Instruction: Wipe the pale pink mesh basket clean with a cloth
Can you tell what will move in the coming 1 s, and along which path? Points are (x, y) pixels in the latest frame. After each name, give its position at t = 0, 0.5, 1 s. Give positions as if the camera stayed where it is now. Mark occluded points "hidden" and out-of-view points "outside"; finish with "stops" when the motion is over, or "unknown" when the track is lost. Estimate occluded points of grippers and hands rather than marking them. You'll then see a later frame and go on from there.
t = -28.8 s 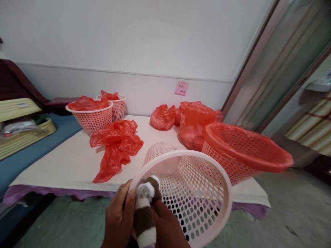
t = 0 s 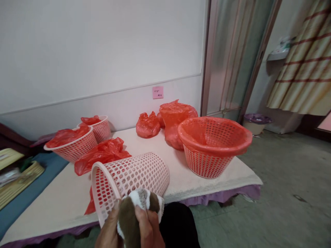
brown and white striped cloth: hidden (150, 183) (144, 154)

